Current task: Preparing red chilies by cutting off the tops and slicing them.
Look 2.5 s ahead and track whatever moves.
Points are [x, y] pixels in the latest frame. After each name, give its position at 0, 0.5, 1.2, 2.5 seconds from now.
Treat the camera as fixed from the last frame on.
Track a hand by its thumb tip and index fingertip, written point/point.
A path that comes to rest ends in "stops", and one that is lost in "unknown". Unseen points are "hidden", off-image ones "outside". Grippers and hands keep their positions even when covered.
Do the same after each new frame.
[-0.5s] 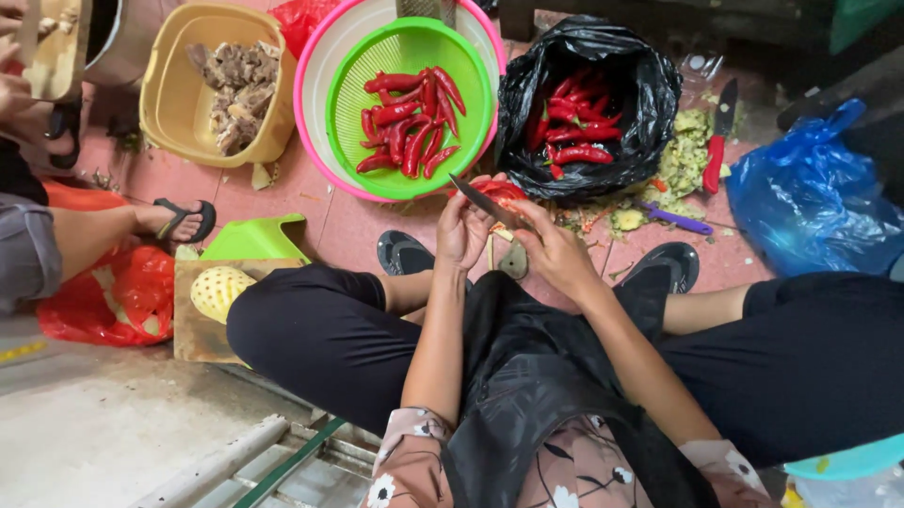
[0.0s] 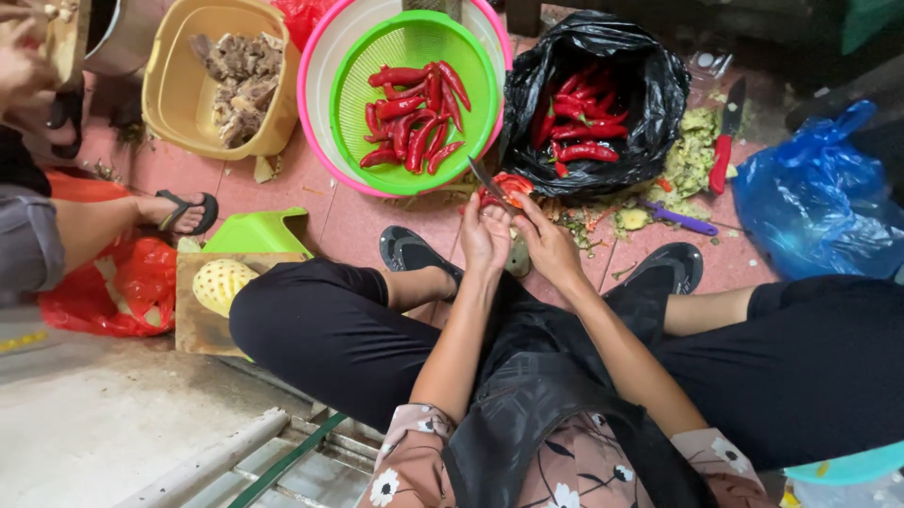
kitchen knife with yellow handle: [496, 190] [564, 209] [472, 118] [401, 80]
slit red chili: [506, 190] [429, 180] [383, 116] hidden
left hand: [474, 193]/[489, 188] [429, 169]/[427, 156] [382, 134]/[375, 114] [372, 95]/[369, 94]
right hand: [520, 223]/[514, 197] [573, 212]/[558, 203] [469, 150]/[475, 114] [400, 105]/[408, 90]

